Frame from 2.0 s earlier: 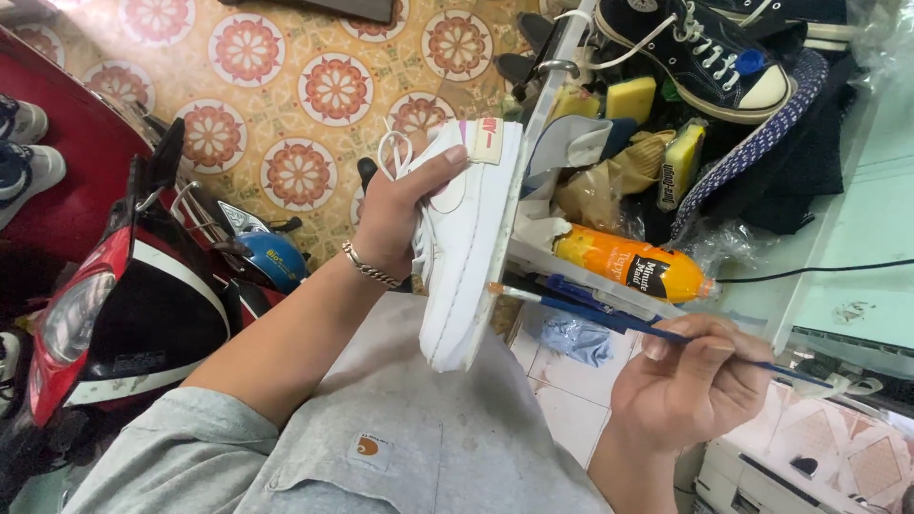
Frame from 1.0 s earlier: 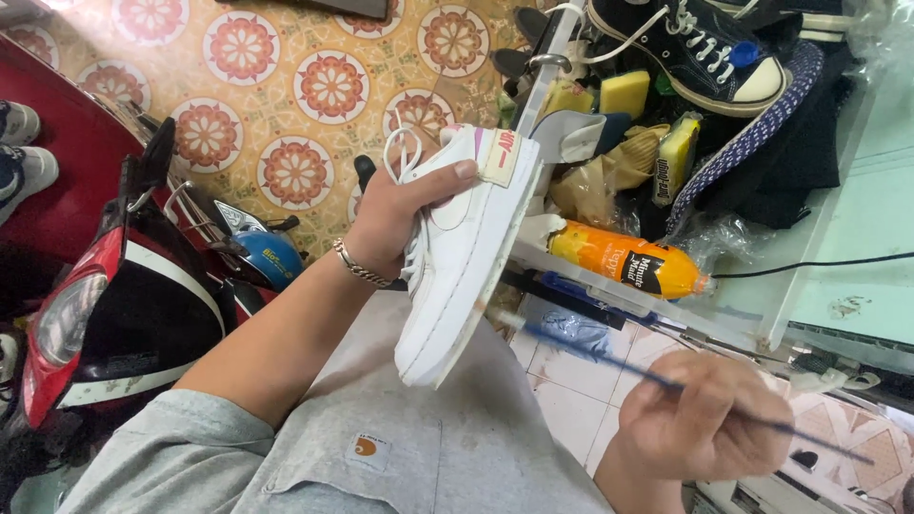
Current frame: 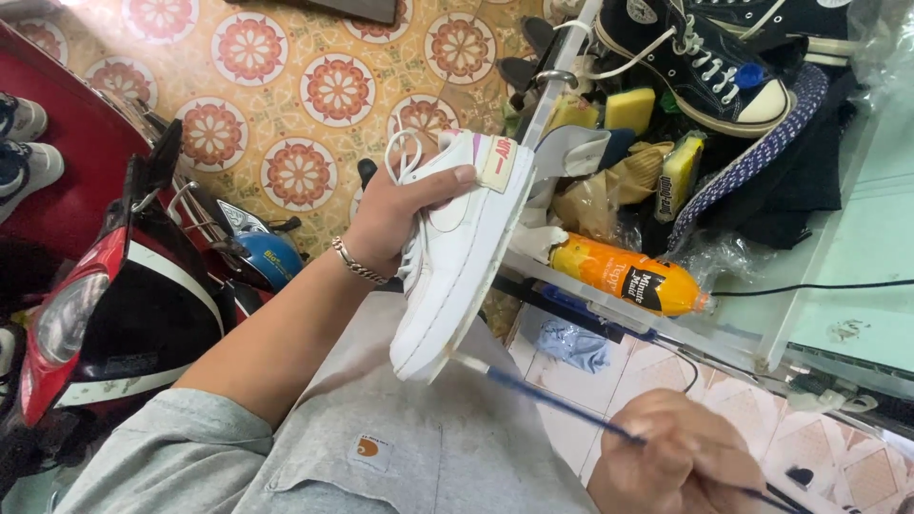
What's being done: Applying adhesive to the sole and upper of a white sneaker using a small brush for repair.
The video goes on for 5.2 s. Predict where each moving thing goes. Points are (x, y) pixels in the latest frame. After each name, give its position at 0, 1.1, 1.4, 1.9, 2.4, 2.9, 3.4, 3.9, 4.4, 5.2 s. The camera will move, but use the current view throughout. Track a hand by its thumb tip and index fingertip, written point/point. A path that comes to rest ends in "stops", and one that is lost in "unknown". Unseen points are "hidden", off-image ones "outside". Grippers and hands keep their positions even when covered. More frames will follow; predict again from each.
white sneaker with pink swoosh: (458, 253) (450, 256) (448, 249) (449, 260) (438, 261) (323, 220) (363, 238) (366, 243) (430, 267) (529, 287)
thin blue paintbrush: (628, 434) (656, 390) (616, 428) (658, 375) (745, 382) (834, 409) (766, 320) (806, 354) (861, 411) (734, 421)
left hand: (470, 178)/(466, 172) (467, 184)/(461, 179) (465, 179)/(456, 169) (465, 191)/(448, 170) (452, 199)/(446, 178) (290, 142)/(286, 166) (351, 173)/(354, 158) (351, 177)/(358, 169) (432, 180)/(432, 188) (564, 205)/(567, 208)
right hand: (669, 432)/(691, 436) (693, 385)/(670, 407) (655, 441)/(655, 437) (695, 375)/(667, 387) (793, 379)/(763, 396) (857, 404)/(878, 405) (740, 301)/(751, 295) (814, 339)/(818, 339) (900, 406)/(888, 409) (804, 441)/(780, 440)

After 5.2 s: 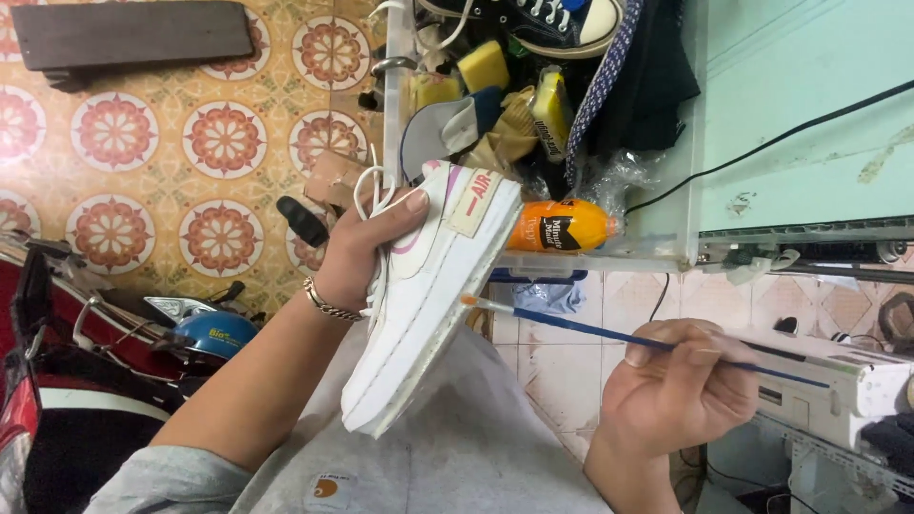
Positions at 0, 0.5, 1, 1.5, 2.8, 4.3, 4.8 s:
white sneaker with pink swoosh: (424, 290) (410, 297) (399, 296) (393, 292) (373, 300) hidden (216, 225)
thin blue paintbrush: (646, 341) (652, 331) (635, 371) (633, 361) (592, 366) (746, 283) (669, 228)
left hand: (422, 200)/(433, 199) (401, 210)/(412, 213) (387, 209)/(375, 215) (380, 207)/(366, 210) (368, 218)/(367, 215) unknown
right hand: (705, 337)/(687, 343) (700, 326)/(673, 349) (659, 383)/(668, 376) (650, 375)/(671, 364) (617, 385)/(630, 392) (763, 273)/(775, 265) (638, 218)/(645, 209)

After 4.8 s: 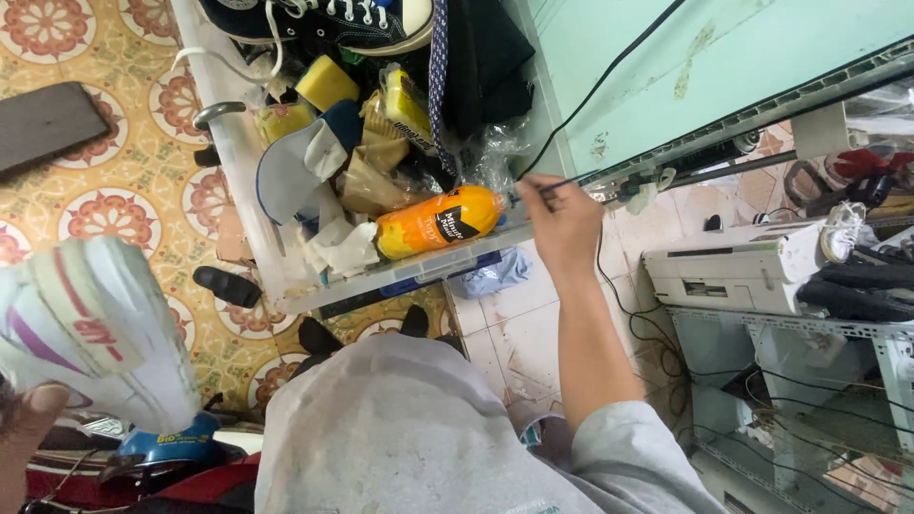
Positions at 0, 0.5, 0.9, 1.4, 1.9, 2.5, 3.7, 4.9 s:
white sneaker with pink swoosh: (100, 336) (117, 368) (171, 374) (227, 351) (221, 366) (214, 366) (221, 365) (196, 365)
thin blue paintbrush: (550, 187) (629, 194) (640, 205) (588, 267) (482, 301) (457, 358) (496, 279) (536, 236)
left hand: (70, 387)/(80, 381) (43, 374)/(50, 329) (91, 326)/(118, 351) (169, 263)/(212, 294) (163, 256)/(157, 334) (157, 257)/(161, 329) (160, 293)/(188, 335) (102, 340)/(99, 393)
right hand: (519, 187)/(524, 176) (637, 170)/(641, 169) (661, 186)/(660, 187) (629, 250)/(616, 264) (528, 304)/(530, 301) (490, 380)/(490, 362) (522, 268)/(525, 277) (557, 219)/(550, 234)

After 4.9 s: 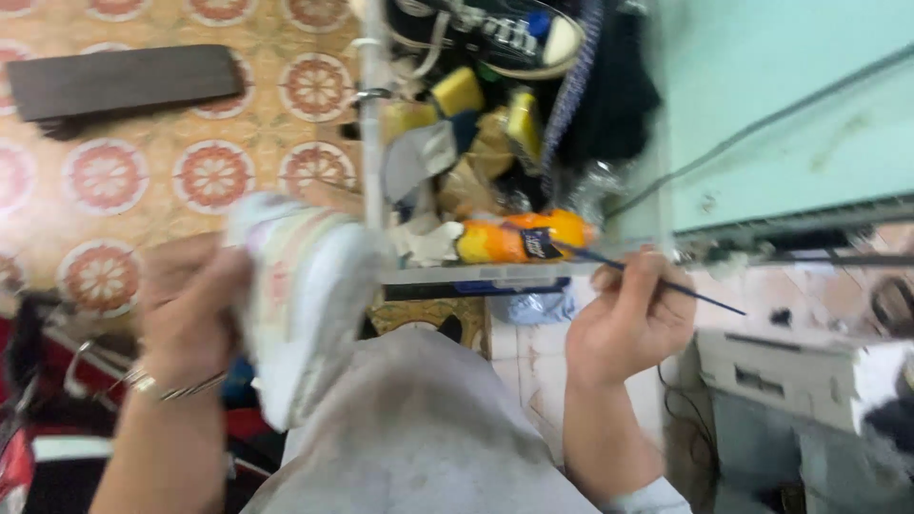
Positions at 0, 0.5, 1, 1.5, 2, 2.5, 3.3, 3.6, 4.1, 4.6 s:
white sneaker with pink swoosh: (303, 300) (257, 285) (223, 274) (236, 305) (255, 301) (274, 321) (204, 347) (202, 344) (180, 340) (175, 343)
thin blue paintbrush: (628, 268) (722, 282) (632, 223) (739, 259) (720, 276) (535, 300) (438, 363) (435, 329) (445, 308) (455, 344)
right hand: (655, 257)/(643, 270) (739, 272)/(751, 264) (601, 220)/(607, 210) (759, 240)/(758, 241) (743, 260)/(746, 269) (568, 285)/(567, 293) (457, 354)/(454, 354) (467, 316)/(455, 319) (475, 285)/(471, 301) (492, 321)/(485, 332)

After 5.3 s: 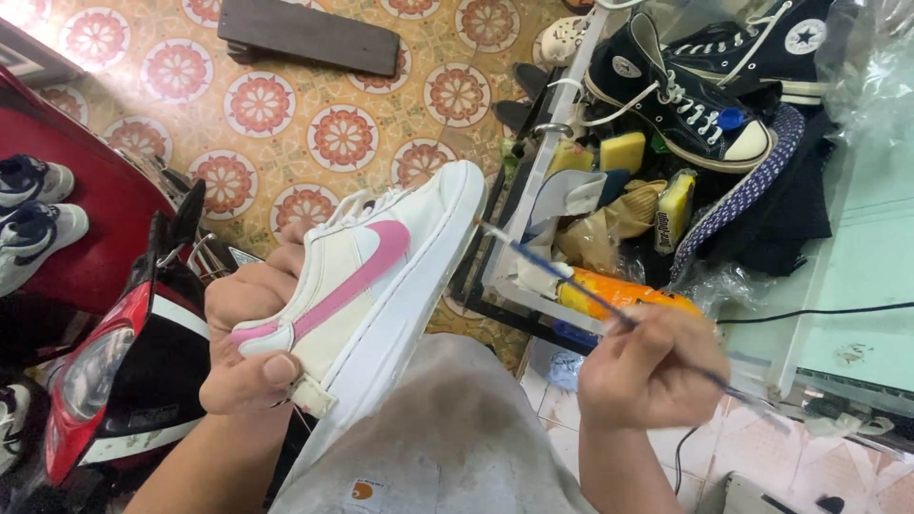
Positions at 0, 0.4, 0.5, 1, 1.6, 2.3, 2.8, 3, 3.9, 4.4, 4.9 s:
white sneaker with pink swoosh: (368, 293) (366, 291) (364, 289) (341, 256) (317, 175) (312, 152) (312, 154) (314, 166) (321, 175) (325, 174) (426, 92)
thin blue paintbrush: (631, 321) (640, 308) (625, 324) (572, 317) (454, 313) (437, 264) (405, 257) (401, 249) (381, 257) (460, 272) (827, 467)
left hand: (292, 373)/(264, 349) (277, 370)/(252, 345) (272, 366)/(247, 340) (239, 305)/(228, 293) (246, 179)/(243, 204) (258, 112)/(244, 153) (261, 97)/(289, 104) (262, 108)/(269, 114) (259, 110)/(260, 119) (266, 108)/(272, 113) (417, 142)/(425, 81)
right hand: (660, 335)/(643, 330) (675, 311)/(650, 316) (659, 327)/(638, 329) (592, 326)/(589, 322) (482, 340)/(492, 329) (439, 294)/(459, 286) (410, 275)/(432, 270) (403, 271)/(425, 268) (382, 281)/(392, 267) (459, 283)/(479, 282) (873, 491)/(886, 475)

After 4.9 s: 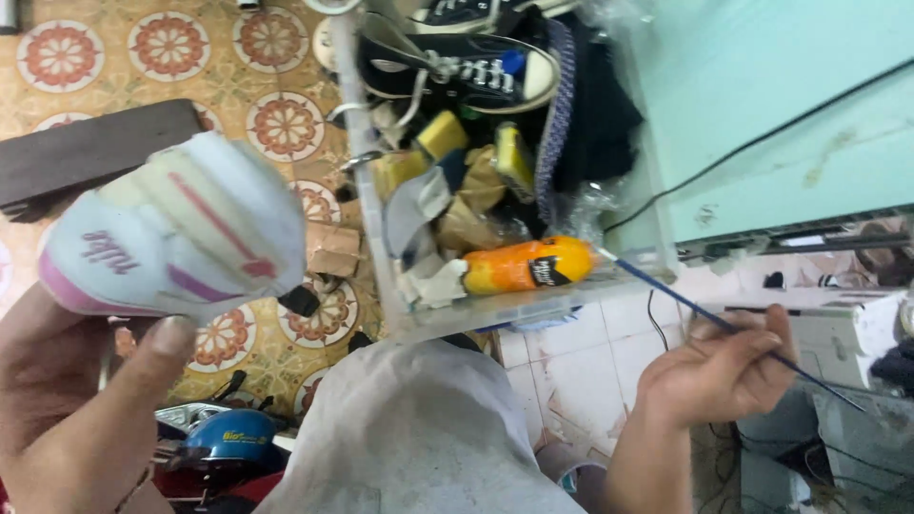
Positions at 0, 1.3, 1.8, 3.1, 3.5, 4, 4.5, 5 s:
white sneaker with pink swoosh: (179, 231) (489, 231) (476, 229) (468, 233) stops
thin blue paintbrush: (731, 328) (672, 234) (609, 231) (608, 235) (627, 235) (631, 238) (604, 246) (744, 276)
left hand: (180, 321)/(152, 243) (508, 212)/(495, 221) (489, 214)/(478, 230) (566, 282)/(560, 235) (566, 280)/(559, 233) (567, 279)/(560, 235) (557, 282)/(553, 246) (568, 282)/(574, 232)
right hand: (768, 331)/(771, 311) (681, 251)/(657, 233) (606, 247)/(605, 251) (585, 268)/(598, 251) (603, 254)/(615, 239) (598, 255)/(607, 243) (599, 257)/(591, 244) (741, 261)/(711, 271)

